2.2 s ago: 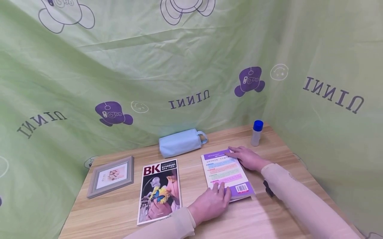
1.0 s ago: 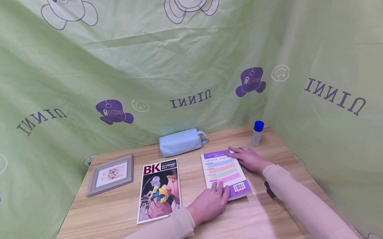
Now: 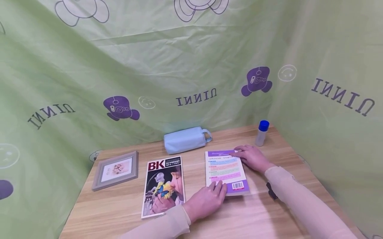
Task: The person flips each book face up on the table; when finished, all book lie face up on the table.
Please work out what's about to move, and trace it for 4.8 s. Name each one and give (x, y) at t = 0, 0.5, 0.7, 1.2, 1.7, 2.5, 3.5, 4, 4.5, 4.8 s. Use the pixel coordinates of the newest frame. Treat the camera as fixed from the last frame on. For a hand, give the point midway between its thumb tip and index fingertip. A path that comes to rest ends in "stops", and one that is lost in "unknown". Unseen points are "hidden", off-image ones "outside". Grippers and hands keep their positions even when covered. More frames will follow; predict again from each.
purple paperback book: (227, 173) (225, 172) (225, 171) (224, 170) (223, 168) (223, 166) (225, 161) (223, 159) stops
left hand: (224, 192) (221, 190) (221, 190) (220, 187) (217, 185) (214, 181) (207, 173) (203, 167) (200, 167) (199, 166)
right hand: (236, 156) (235, 155) (235, 155) (235, 155) (238, 156) (239, 153) (244, 151) stops

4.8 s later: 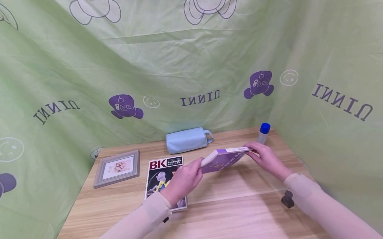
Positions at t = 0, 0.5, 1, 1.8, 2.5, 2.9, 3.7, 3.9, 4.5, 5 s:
purple paperback book: (223, 159) (222, 159) (222, 159) (221, 160) (221, 160) (221, 161) (221, 163) (221, 163) (222, 166) (223, 169)
left hand: (202, 165) (200, 162) (198, 159) (198, 158) (199, 160) (199, 160) (199, 161) (199, 161) (200, 165) (201, 168)

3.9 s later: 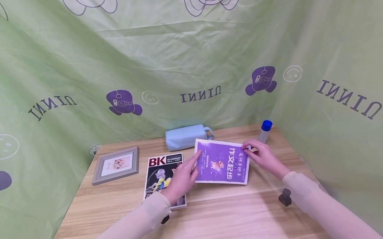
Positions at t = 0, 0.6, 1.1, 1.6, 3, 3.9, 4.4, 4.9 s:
purple paperback book: (221, 162) (223, 165) (223, 167) (225, 170) stops
left hand: (200, 159) (201, 163) (201, 166) (202, 171) (206, 175) (207, 176) (207, 176) (205, 167)
right hand: (245, 151) (243, 152) (240, 151) (238, 153) (235, 156) (234, 155) (234, 157) (244, 166)

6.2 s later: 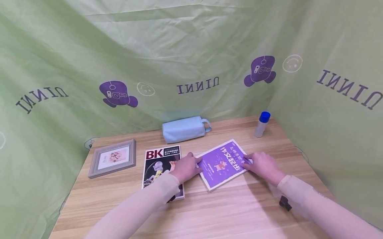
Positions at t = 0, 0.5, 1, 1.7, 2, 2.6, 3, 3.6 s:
left hand: (202, 164) (202, 168) (202, 172) (204, 178) (205, 179) (208, 185) (210, 189) (213, 191)
right hand: (244, 162) (243, 160) (242, 158) (240, 153) (238, 151) (235, 148) (233, 146) (231, 144)

